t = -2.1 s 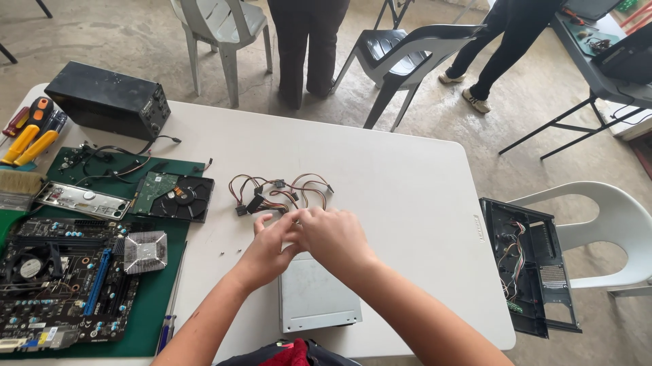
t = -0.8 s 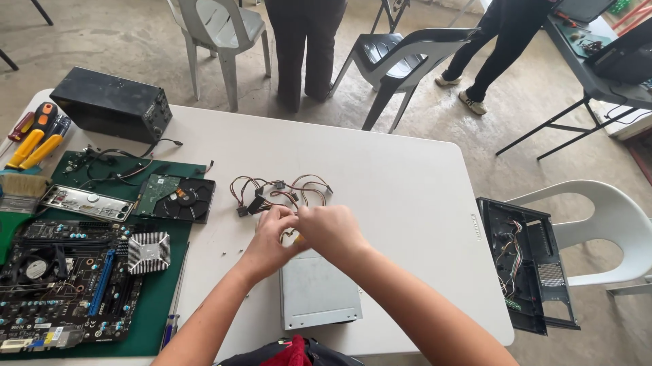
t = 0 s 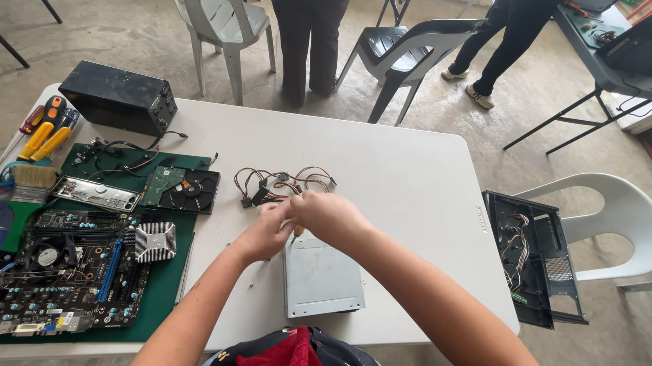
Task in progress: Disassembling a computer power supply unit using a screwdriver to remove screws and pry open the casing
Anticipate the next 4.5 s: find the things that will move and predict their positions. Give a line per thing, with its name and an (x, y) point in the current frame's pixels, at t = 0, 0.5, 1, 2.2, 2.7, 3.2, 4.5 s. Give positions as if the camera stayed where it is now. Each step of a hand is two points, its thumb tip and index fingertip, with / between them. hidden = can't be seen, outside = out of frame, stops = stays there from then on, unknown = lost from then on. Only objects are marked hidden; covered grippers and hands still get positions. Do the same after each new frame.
yellow-handled screwdriver: (298, 229) (300, 217) (299, 224) (345, 211) (338, 242) (336, 248) (393, 273)
small silver screw: (251, 286) (251, 286) (251, 286) (251, 286) hidden hidden (332, 250)
left hand: (299, 227)/(304, 216) (308, 230)/(305, 215) (310, 227)/(306, 222) (269, 239)/(262, 227) (251, 281)/(247, 262) (253, 283)/(251, 286) (327, 254)/(323, 240)
right hand: (307, 220)/(307, 212) (316, 218)/(311, 208) (320, 220)/(314, 212) (362, 200)/(356, 205) (367, 236)/(350, 239) (364, 242)/(349, 243) (419, 281)/(410, 272)

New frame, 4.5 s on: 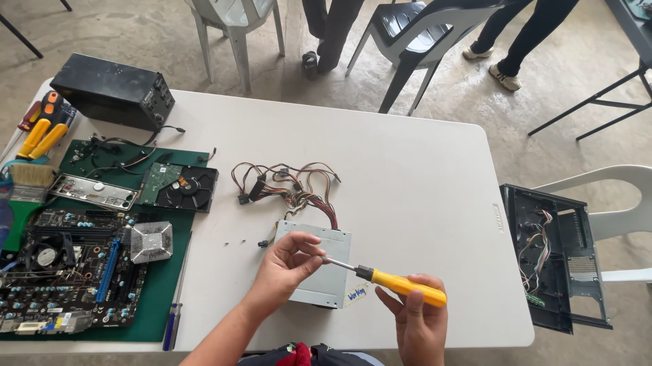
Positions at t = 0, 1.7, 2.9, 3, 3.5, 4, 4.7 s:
yellow-handled screwdriver: (392, 282) (395, 291) (406, 249) (398, 248) (384, 247) stops
left hand: (321, 260)/(317, 245) (355, 219)/(362, 218) (330, 229)/(338, 236) (339, 233)/(339, 237) (344, 237)/(344, 236) (345, 234)/(344, 236) (340, 223)/(338, 232)
right hand: (420, 292)/(410, 281) (417, 295)/(408, 292) (426, 251)/(418, 253) (411, 248)/(409, 248) (385, 250)/(390, 245) stops

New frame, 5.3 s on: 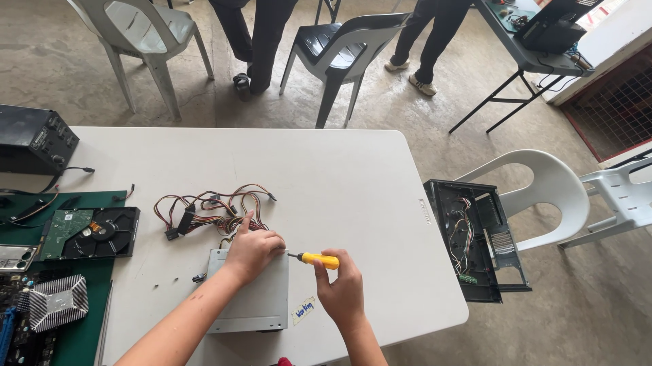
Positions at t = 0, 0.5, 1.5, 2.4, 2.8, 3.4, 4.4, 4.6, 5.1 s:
yellow-handled screwdriver: (317, 259) (318, 259) (311, 256) (305, 253) (299, 254) (295, 254) (295, 239) (294, 232) (297, 231)
left hand: (282, 246)/(280, 250) (281, 249)/(278, 251) (281, 248)/(278, 251) (278, 256)/(280, 250) (278, 257)/(280, 251) (280, 258)/(283, 252) (290, 269)/(288, 230) (299, 246)/(296, 237) (300, 246)/(303, 235)
right hand: (316, 261)/(323, 256) (319, 260)/(324, 256) (311, 258)/(318, 252) (305, 255)/(311, 249) (296, 257)/(302, 250) (293, 260)/(296, 250) (277, 237)/(305, 242) (280, 237)/(305, 240) (299, 235)/(311, 243)

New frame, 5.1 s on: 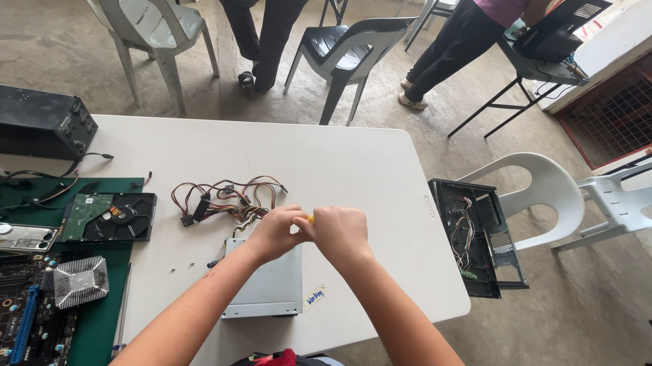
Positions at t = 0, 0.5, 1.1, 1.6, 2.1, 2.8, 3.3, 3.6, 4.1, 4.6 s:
yellow-handled screwdriver: (310, 221) (304, 220) (307, 221) (305, 221) (304, 220) (299, 215) (298, 233) stops
left hand: (312, 236)/(314, 225) (319, 233)/(311, 228) (316, 231)/(314, 221) (315, 231)/(309, 223) (313, 225)/(304, 217) (313, 226)/(314, 211) (282, 278)/(285, 232) (280, 283)/(283, 237) stops
right hand: (312, 225)/(323, 233) (313, 215)/(324, 218) (321, 223)/(321, 217) (307, 209)/(320, 218) (313, 209)/(320, 211) (313, 224)/(312, 196) (319, 226)/(309, 224) (301, 223)/(313, 226) (301, 233)/(304, 227) (315, 229)/(303, 222)

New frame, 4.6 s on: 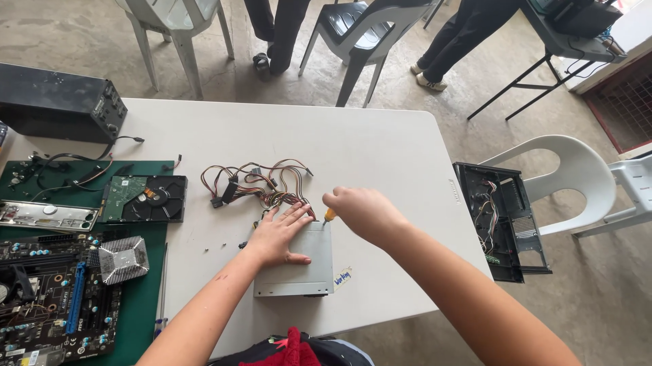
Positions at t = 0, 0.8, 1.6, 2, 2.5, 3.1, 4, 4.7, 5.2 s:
yellow-handled screwdriver: (330, 215) (333, 213) (334, 209) (337, 207) (366, 225) (331, 263) (324, 266) (314, 270) (313, 277)
small silver screw: (206, 250) (206, 250) (206, 250) (206, 250) (221, 253) (242, 258) (262, 290) stops
left hand: (310, 264)/(311, 220) (309, 263)/(310, 219) (311, 263)/(311, 218) (307, 256)/(306, 217) (208, 253)/(209, 250) (239, 260)/(243, 261) (261, 292)/(263, 293) stops
right hand: (349, 214)/(336, 206) (339, 206)/(357, 206) (353, 207)/(343, 198) (344, 196)/(356, 194) (383, 212)/(380, 222) (362, 259)/(350, 264) (350, 262)/(341, 267) (337, 266)/(330, 270) (334, 273)/(328, 276)

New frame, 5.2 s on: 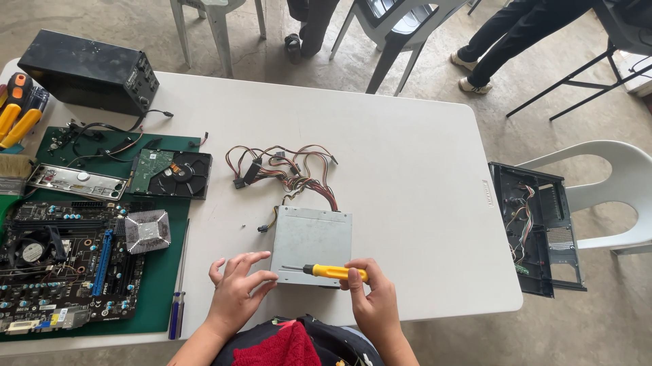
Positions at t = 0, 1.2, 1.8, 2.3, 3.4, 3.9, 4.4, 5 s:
yellow-handled screwdriver: (330, 271) (293, 304) (290, 290) (279, 277) hidden hidden (272, 274) (276, 279)
left hand: (273, 283)/(275, 283) (277, 285)/(278, 282) (276, 285)/(276, 282) (276, 285)/(275, 282) (273, 292)/(289, 259) (286, 278)/(302, 264) (280, 274)/(274, 268) (281, 274)/(280, 274)
right hand: (352, 270)/(345, 272) (301, 318)/(304, 323) (314, 304)/(301, 308) (276, 292)/(278, 260) (260, 295)/(290, 269) (313, 279)/(303, 282) (289, 297)/(271, 291) (303, 286)/(269, 297)

